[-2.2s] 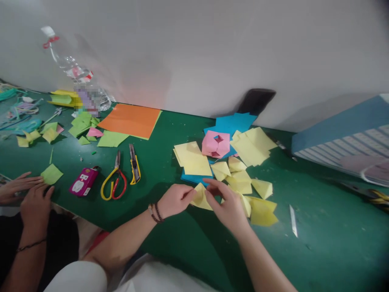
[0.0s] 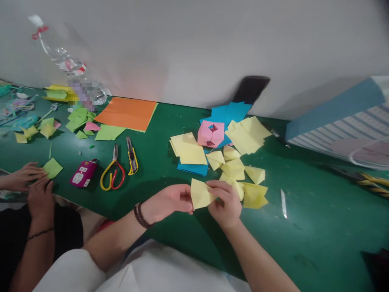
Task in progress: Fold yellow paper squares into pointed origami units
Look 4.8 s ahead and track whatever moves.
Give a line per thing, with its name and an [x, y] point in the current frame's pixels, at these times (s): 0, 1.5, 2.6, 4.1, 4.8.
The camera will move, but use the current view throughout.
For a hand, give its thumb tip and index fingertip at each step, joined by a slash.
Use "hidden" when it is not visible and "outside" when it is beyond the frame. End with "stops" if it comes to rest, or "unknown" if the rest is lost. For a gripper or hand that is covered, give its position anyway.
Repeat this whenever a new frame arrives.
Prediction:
pale yellow folded origami unit: [201, 194] [217, 204] [237, 199] [236, 186] [235, 184]
left hand: [197, 208]/[200, 198] [195, 206]/[202, 207] [188, 207]/[190, 204] [222, 184]/[223, 176] [181, 158]/[181, 159]
right hand: [208, 189]/[206, 190] [223, 212]/[221, 201] [251, 194]/[252, 189] [244, 192]/[244, 183] [230, 200]/[226, 195]

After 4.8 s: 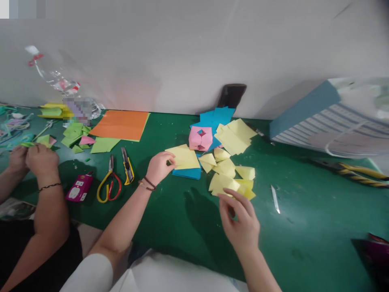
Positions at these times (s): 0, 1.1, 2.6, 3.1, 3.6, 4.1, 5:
pale yellow paper square: [182, 157] [184, 210] [189, 205] [189, 204] [189, 202] [193, 208] [189, 209]
left hand: [175, 164]/[175, 165] [173, 218]/[176, 207] [189, 233]/[191, 213] [190, 233]/[191, 213] [190, 233]/[190, 212] [189, 233]/[191, 214] [188, 244]/[189, 222]
right hand: [223, 201]/[218, 196] [198, 219]/[194, 213] [199, 212]/[195, 202] [202, 214]/[196, 203] [197, 216]/[193, 217] [215, 226]/[213, 226] [201, 212]/[192, 205]

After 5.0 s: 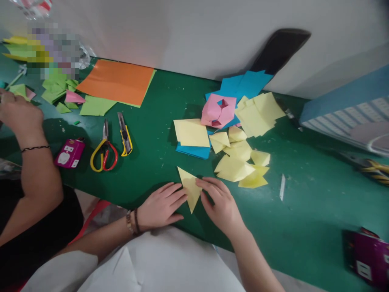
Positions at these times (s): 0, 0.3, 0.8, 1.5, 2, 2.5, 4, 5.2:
pale yellow paper square: [191, 187] [187, 184] [189, 192] [187, 186] [189, 186] [189, 205] [184, 198] [184, 189]
left hand: [184, 218]/[188, 198] [183, 217]/[187, 196] [184, 216]/[187, 197] [182, 209]/[186, 196] [179, 194]/[186, 180] [185, 194]/[194, 189] [175, 203]/[178, 196] [171, 195]/[186, 185]
right hand: [203, 192]/[195, 184] [191, 186]/[186, 187] [186, 174]/[183, 174] [207, 199]/[200, 193] [199, 189]/[197, 177] [198, 195]/[196, 187] [198, 208]/[193, 204] [194, 194]/[188, 184]

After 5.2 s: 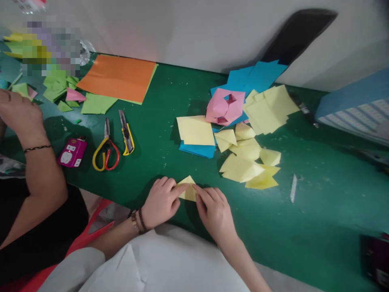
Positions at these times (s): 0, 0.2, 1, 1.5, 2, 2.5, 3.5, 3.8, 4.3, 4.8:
left hand: [175, 195]/[189, 185] [174, 194]/[189, 181] [184, 192]/[189, 181] [186, 192]/[189, 181] [185, 196]/[189, 181] [186, 198]/[188, 180] [182, 184]/[186, 182] [181, 184]/[187, 183] [182, 182]/[186, 183] [178, 188]/[186, 179]
right hand: [198, 194]/[192, 184] [199, 194]/[192, 184] [199, 194]/[192, 183] [200, 192]/[192, 182] [195, 219]/[192, 208] [201, 219]/[200, 209] [196, 199]/[196, 203] [181, 195]/[183, 202] [167, 190]/[169, 195] [197, 210]/[193, 204]

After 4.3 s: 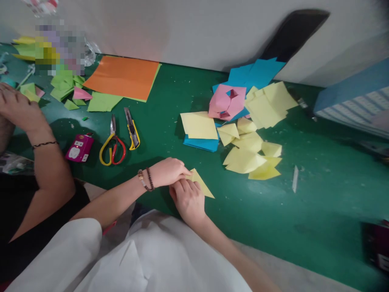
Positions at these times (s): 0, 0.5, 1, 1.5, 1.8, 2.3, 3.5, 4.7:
left hand: [187, 175]/[191, 176] [183, 180]/[191, 171] [189, 188]/[194, 182] [190, 205]/[195, 190] [188, 201]/[193, 192] [185, 199]/[191, 189] [198, 173]/[203, 161] [190, 189]/[188, 190]
right hand: [172, 182]/[175, 188] [202, 200]/[198, 194] [203, 202]/[199, 195] [200, 203]/[196, 192] [219, 197]/[215, 187] [207, 185]/[214, 182] [210, 185]/[214, 183] [209, 192]/[210, 193]

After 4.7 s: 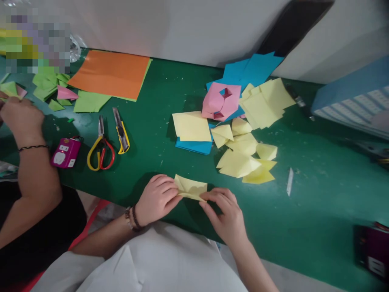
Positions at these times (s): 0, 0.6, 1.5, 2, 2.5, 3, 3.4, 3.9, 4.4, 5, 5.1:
left hand: [181, 195]/[180, 196] [186, 189]/[187, 181] [182, 190]/[185, 187] [182, 190]/[186, 186] [180, 192]/[184, 186] [179, 192]/[185, 185] [180, 192]/[185, 186] [180, 190]/[184, 186] [172, 195]/[185, 186] [178, 193]/[185, 186] [179, 193]/[185, 186]
right hand: [202, 198]/[203, 198] [205, 192]/[201, 190] [205, 188]/[201, 186] [205, 188]/[201, 186] [204, 187]/[201, 185] [189, 224]/[186, 216] [187, 228]/[183, 211] [214, 226]/[212, 217] [190, 195]/[191, 203] [187, 217]/[184, 207] [187, 220]/[184, 209]

